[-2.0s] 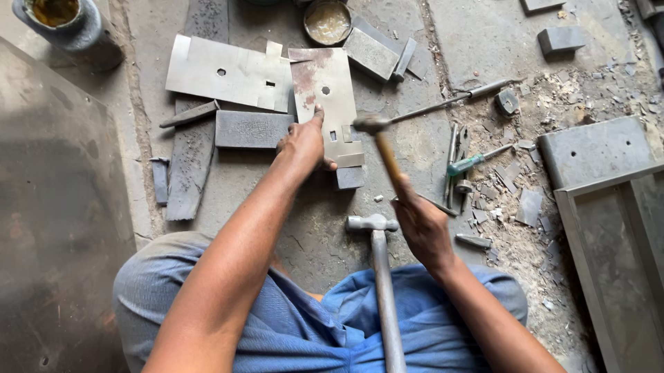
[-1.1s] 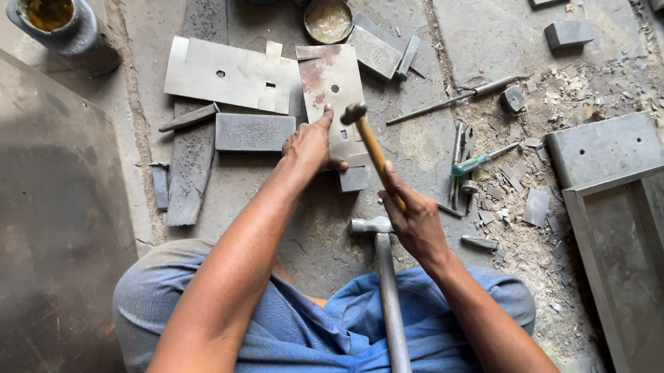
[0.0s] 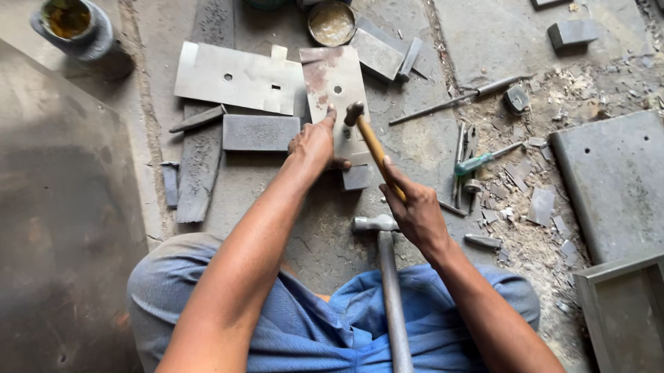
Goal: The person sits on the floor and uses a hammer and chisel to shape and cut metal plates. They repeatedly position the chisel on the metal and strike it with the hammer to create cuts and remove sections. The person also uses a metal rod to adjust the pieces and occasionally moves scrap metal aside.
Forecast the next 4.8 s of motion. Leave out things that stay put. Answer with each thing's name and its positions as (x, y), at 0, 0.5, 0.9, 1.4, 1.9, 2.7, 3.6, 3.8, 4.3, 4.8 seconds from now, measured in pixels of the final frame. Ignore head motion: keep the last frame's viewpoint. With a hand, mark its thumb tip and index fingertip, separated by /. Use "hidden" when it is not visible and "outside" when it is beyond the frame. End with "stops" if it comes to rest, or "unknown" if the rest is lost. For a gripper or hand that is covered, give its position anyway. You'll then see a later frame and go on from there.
wooden-handled hammer: (378, 155) (412, 206) (446, 240) (474, 254) (439, 243) (443, 235) (398, 189) (439, 190) (435, 196) (433, 207)
rust-stained metal plate: (337, 104) (336, 101) (334, 107) (382, 94) (395, 106) stops
clean silver metal plate: (239, 78) (239, 78) (239, 78) (239, 78) (236, 80) (280, 48) (328, 105) (328, 106) (330, 108) (370, 58)
left hand: (335, 142)/(334, 108) (338, 160)/(320, 107) (328, 146)/(321, 137) (378, 130)/(355, 113) (238, 91)/(238, 102) (250, 57)/(249, 55) (334, 117)/(299, 103) (332, 118)/(300, 104) (333, 121)/(301, 108) (346, 77)/(336, 73)
right hand: (383, 188)/(385, 156) (404, 210)/(419, 180) (442, 233)/(446, 206) (465, 253)/(484, 217) (430, 240)/(437, 212) (430, 233)/(446, 196) (388, 207)/(407, 174) (424, 204)/(446, 173) (430, 191)/(443, 174) (429, 203)/(444, 183)

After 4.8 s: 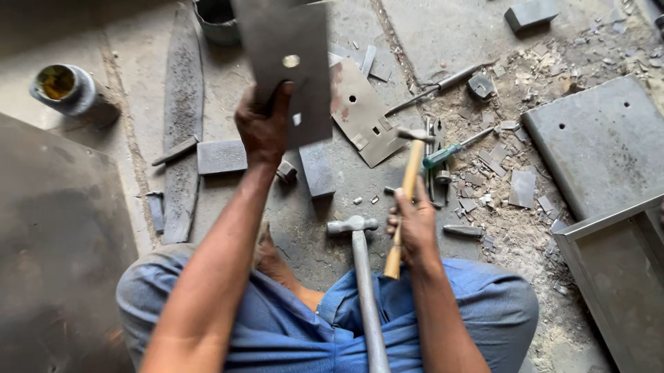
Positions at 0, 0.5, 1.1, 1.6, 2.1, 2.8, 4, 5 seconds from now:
wooden-handled hammer: (406, 197) (410, 199) (404, 196) (335, 204) (335, 170) (348, 161) (337, 152) (338, 162)
clean silver metal plate: (290, 73) (319, 183) (321, 177) (317, 174) (311, 173) (307, 172) (303, 169) (311, 172)
left hand: (288, 92)/(282, 90) (294, 183)/(307, 168) (302, 187)/(307, 170) (306, 184)/(306, 171) (304, 182)/(307, 166) stops
right hand: (398, 193)/(415, 173) (399, 201)/(417, 175) (387, 202)/(418, 174) (320, 206)/(334, 166) (329, 193)/(330, 163) (354, 189)/(352, 154) (345, 185)/(340, 150) (345, 191)/(340, 156)

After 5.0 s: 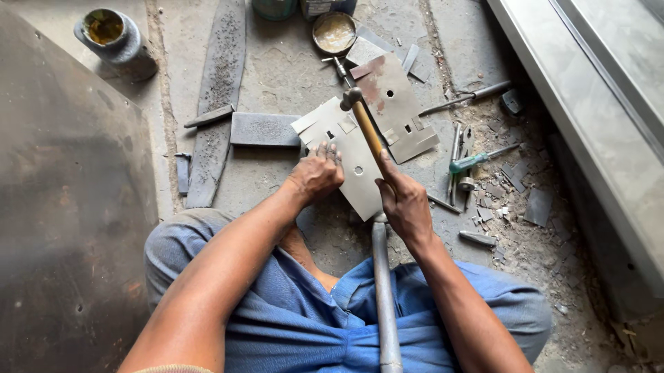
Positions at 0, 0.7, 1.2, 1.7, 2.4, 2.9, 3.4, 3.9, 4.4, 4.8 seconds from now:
wooden-handled hammer: (379, 153) (414, 167) (422, 159) (418, 160) (399, 178) (412, 201) (380, 191) (391, 182) (378, 190) (383, 185)
clean silver metal plate: (348, 159) (338, 161) (311, 150) (320, 156) (304, 170) (345, 159) stops
left hand: (331, 165)/(335, 152) (313, 158)/(296, 153) (330, 156)/(313, 153) (345, 152)/(328, 156) (316, 164)/(280, 127) (348, 150)/(313, 110) (349, 147)/(322, 110) stops
right hand: (379, 182)/(384, 147) (404, 191)/(417, 166) (408, 185)/(426, 159) (405, 187)/(421, 162) (392, 198)/(403, 176) (399, 204)/(417, 180) (370, 194)/(390, 169) (380, 193)/(402, 167) (371, 191)/(390, 170) (378, 185)/(400, 161)

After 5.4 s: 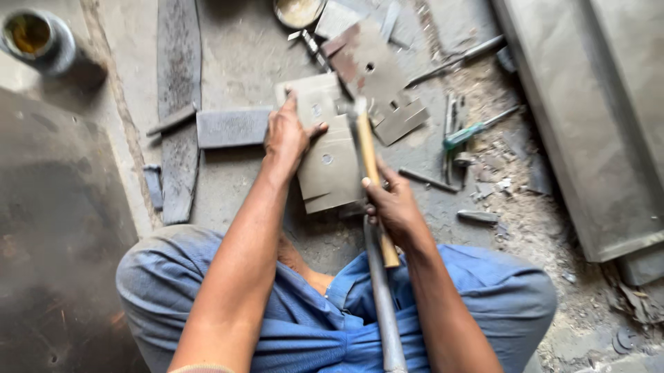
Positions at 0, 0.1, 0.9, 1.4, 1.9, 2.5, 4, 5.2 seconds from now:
wooden-handled hammer: (371, 178) (372, 181) (415, 179) (399, 151) (390, 77) (386, 86) (367, 142) (358, 150)
clean silver metal plate: (323, 143) (323, 142) (300, 132) (299, 138) (298, 142) (299, 148) (292, 148) (291, 151)
left hand: (326, 128)/(293, 90) (325, 128)/(287, 89) (336, 156)/(339, 136) (312, 123)/(281, 108) (311, 123)/(287, 116) (300, 129)/(280, 121) (297, 127)/(274, 128) (298, 128)/(271, 123)
right hand: (372, 178)/(379, 170) (365, 185)/(377, 157) (408, 181)/(424, 158) (377, 172)/(394, 126) (351, 98)/(353, 69) (361, 133)/(359, 83) (366, 185)/(364, 147) (360, 191)/(354, 156)

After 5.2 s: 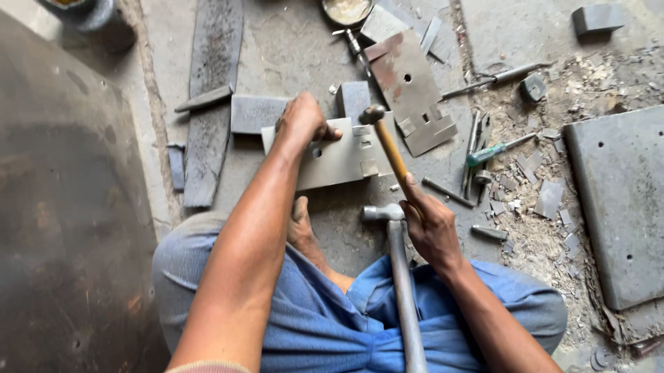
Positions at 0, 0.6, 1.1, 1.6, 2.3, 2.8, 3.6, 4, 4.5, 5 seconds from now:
wooden-handled hammer: (397, 164) (405, 160) (388, 160) (396, 165) (396, 164) (434, 227) (423, 256) stops
rust-stained metal plate: (411, 91) (411, 91) (411, 91) (411, 91) (411, 91) (411, 91) (412, 89) (434, 85) (409, 99) (292, 8)
clean silver metal plate: (328, 153) (328, 145) (332, 143) (314, 125) (323, 125) (329, 110) (327, 37) (292, 32) (257, 83) (301, 121)
long steel anvil block: (355, 107) (355, 107) (355, 107) (355, 107) (355, 107) (355, 107) (355, 107) (355, 107) (355, 107) (381, 119)
left hand: (340, 132)/(312, 122) (334, 129)/(308, 125) (340, 127)/(313, 122) (320, 105)/(293, 102) (330, 104)/(305, 102) (328, 85)/(303, 91) (307, 32)/(303, 56) (264, 26)/(267, 35) (271, 39)/(235, 37) (270, 37)/(274, 33)
right hand: (405, 204)/(410, 170) (405, 200)/(411, 168) (397, 200)/(402, 167) (404, 206)/(408, 176) (403, 202)/(406, 171) (425, 232)/(438, 202) (425, 141)/(457, 127) (478, 131)/(478, 126) (427, 155)/(431, 152) (361, 134)/(392, 112)

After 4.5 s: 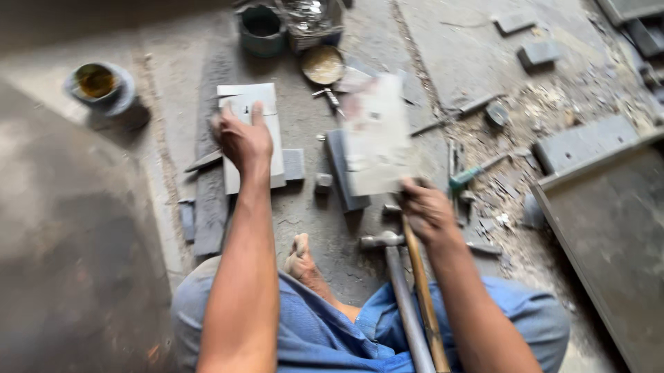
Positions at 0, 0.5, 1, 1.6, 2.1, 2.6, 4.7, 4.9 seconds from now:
rust-stained metal plate: (377, 135) (263, 78) (256, 80) (268, 87) (260, 82) (311, 103) (316, 162) (317, 165)
clean silver metal plate: (250, 138) (290, 164) stops
long steel anvil block: (345, 171) (358, 155) (373, 156) (410, 137) stops
small round metal die: (466, 198) (466, 198) (466, 198) (466, 198) (472, 202) (342, 182) hidden hidden
left hand: (259, 103)/(230, 105) (258, 101)/(261, 97) (247, 93)/(250, 84) (254, 97)/(256, 89) (248, 93)/(249, 85) (285, 106)/(283, 99) unknown
right hand: (404, 179)/(408, 176) (345, 169)/(369, 147) (370, 168)/(381, 150) (473, 178)/(478, 171) (465, 205)/(470, 195) (344, 192)/(343, 181) (341, 171)/(349, 162) (344, 180)/(352, 169)

